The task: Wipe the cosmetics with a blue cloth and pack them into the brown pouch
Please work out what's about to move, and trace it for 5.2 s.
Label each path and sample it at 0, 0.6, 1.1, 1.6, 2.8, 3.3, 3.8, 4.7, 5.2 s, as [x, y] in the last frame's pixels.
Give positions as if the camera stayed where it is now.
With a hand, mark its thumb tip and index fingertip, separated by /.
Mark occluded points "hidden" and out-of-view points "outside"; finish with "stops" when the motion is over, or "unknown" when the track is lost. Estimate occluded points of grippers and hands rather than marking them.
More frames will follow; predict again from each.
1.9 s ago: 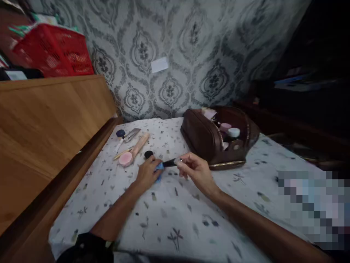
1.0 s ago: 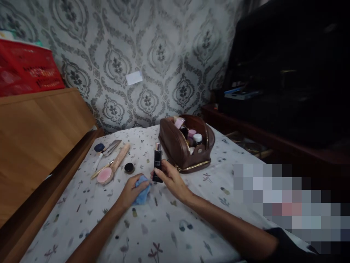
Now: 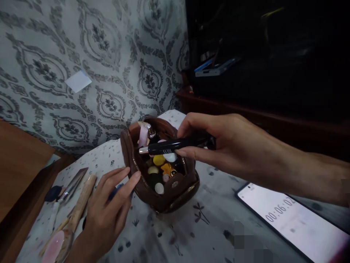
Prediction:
blue cloth: [116, 192] [113, 193] [110, 197] [109, 198] [109, 198] [115, 195] [117, 194] [115, 198] [113, 202]
black bottle with silver cap: [175, 145] [140, 142] [133, 146] [133, 138] [128, 132] [133, 142] [135, 147] [137, 156] [137, 155]
left hand: [124, 190]/[141, 173] [123, 191]/[139, 173] [122, 193]/[138, 175] [121, 193]/[136, 175] [121, 194]/[136, 176] [121, 197]/[136, 176] stops
right hand: [172, 149]/[176, 143] [138, 151]/[134, 147] [136, 152]/[132, 148] [131, 148]/[132, 142] [124, 140]/[136, 148] [132, 145]/[136, 153] [137, 158]/[134, 160] [141, 165]/[136, 159] [138, 169]/[129, 156]

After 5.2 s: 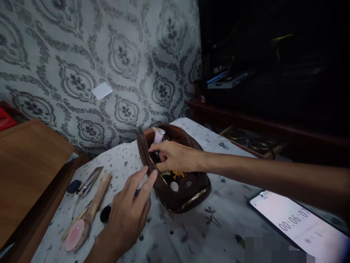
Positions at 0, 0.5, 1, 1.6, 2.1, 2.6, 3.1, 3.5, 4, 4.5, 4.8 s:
blue cloth: [137, 194] [145, 202] [137, 214] [131, 230] [83, 221] [68, 242] [61, 242] outside stops
beige tube with silver cap: [80, 217] [80, 217] [80, 217] [80, 217] [80, 217] [81, 213] [72, 208] [123, 231] stops
left hand: [144, 192]/[157, 173] [145, 194]/[154, 173] [138, 208]/[145, 188] [129, 231]/[137, 212] [82, 219]/[87, 205] [69, 228]/[75, 220] [61, 228]/[66, 219] outside/[114, 247] [108, 261]/[116, 249] [109, 259]/[116, 248] [109, 258]/[116, 251]
right hand: [156, 168]/[147, 157] [155, 168]/[146, 154] [163, 165]/[152, 153] [144, 153]/[147, 155] [133, 175]/[130, 171] [99, 260]/[102, 260] outside/[100, 256] [109, 234]/[115, 218] [114, 225]/[119, 212] [115, 224]/[121, 212] [112, 228]/[121, 224]

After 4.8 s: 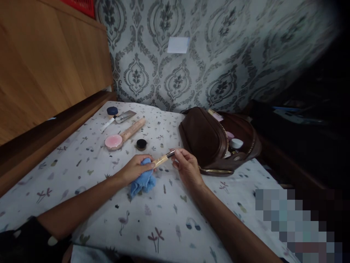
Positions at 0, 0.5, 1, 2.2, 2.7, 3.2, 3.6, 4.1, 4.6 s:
blue cloth: [142, 180] [143, 180] [142, 180] [145, 160] [147, 165] [157, 184] [144, 159] [155, 180] [145, 162]
beige tube with silver cap: [163, 159] [163, 160] [162, 160] [158, 175] [157, 175] [164, 163] [157, 177] [164, 168] [158, 181]
left hand: [159, 164]/[156, 165] [160, 164]/[156, 167] [159, 163]/[156, 166] [146, 152]/[149, 149] [151, 158]/[155, 158] [161, 184]/[168, 188] [149, 153]/[152, 151] [160, 180]/[165, 184] [151, 155]/[153, 154]
right hand: [174, 149]/[171, 152] [175, 149]/[175, 157] [174, 150]/[169, 152] [157, 163]/[155, 168] [156, 163]/[152, 170] [163, 157]/[162, 158] [157, 164]/[154, 164] [163, 158]/[163, 158] [157, 164]/[153, 163]

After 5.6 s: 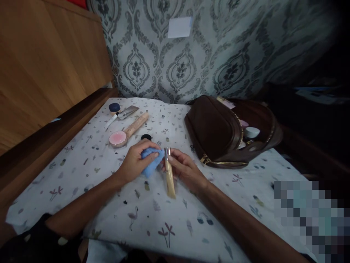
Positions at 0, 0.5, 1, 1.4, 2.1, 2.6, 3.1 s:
blue cloth: [153, 160] [164, 183] [154, 163] [159, 177] [157, 173] [153, 167] [145, 162]
beige tube with silver cap: [169, 174] [173, 166] [164, 181] [175, 161] [168, 166] [163, 155] [158, 153]
left hand: [159, 154]/[162, 152] [169, 184]/[175, 187] [160, 156]/[163, 154] [168, 174]/[170, 174] [169, 162]/[164, 161] [162, 152]/[157, 150] [152, 139]/[151, 144]
right hand: [167, 155]/[163, 156] [173, 149]/[167, 149] [166, 157]/[161, 158] [178, 146]/[177, 144] [169, 153]/[165, 147] [161, 166]/[159, 143] [166, 159]/[162, 152]

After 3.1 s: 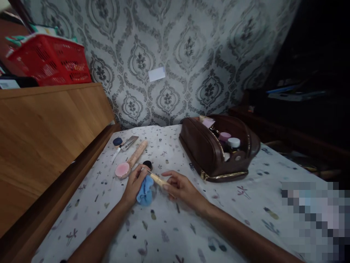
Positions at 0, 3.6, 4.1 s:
blue cloth: [145, 190] [212, 154] [216, 158]
beige tube with silver cap: [156, 179] [216, 132] hidden
left hand: [148, 168]/[149, 172] [207, 160]/[223, 147] [213, 157]/[222, 151]

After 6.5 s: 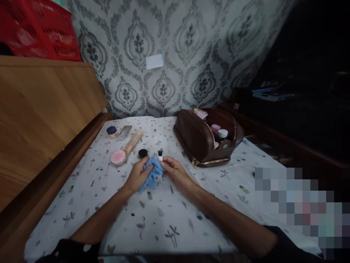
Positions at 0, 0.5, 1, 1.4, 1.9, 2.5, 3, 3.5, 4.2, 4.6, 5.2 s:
blue cloth: [153, 172] [148, 176] [144, 177] [143, 175] [147, 174] [143, 175] [146, 180] [149, 184] [146, 192] [136, 182] [154, 166]
white tube with black cap: [160, 158] [164, 179] [161, 168] [164, 175] [160, 172] [156, 178] [152, 186] [149, 198] [161, 174] [162, 168] [159, 166]
left hand: [153, 164]/[154, 164] [151, 166]/[154, 167] [150, 165]/[151, 166] [150, 164]/[151, 163] [150, 162]/[151, 158] [148, 161]/[146, 166] [153, 167]/[153, 173] [156, 169]/[155, 182] [159, 184]/[162, 185] [149, 172]/[152, 165] [156, 172]/[153, 171]
right hand: [159, 161]/[159, 162] [155, 170]/[157, 177] [156, 173]/[159, 171] [155, 171]/[156, 176] [155, 170]/[155, 171] [151, 179]/[152, 181] [153, 173]/[155, 179] [155, 172]/[156, 170] [163, 160]/[161, 158] [168, 155]/[171, 156] [159, 165]/[163, 168]

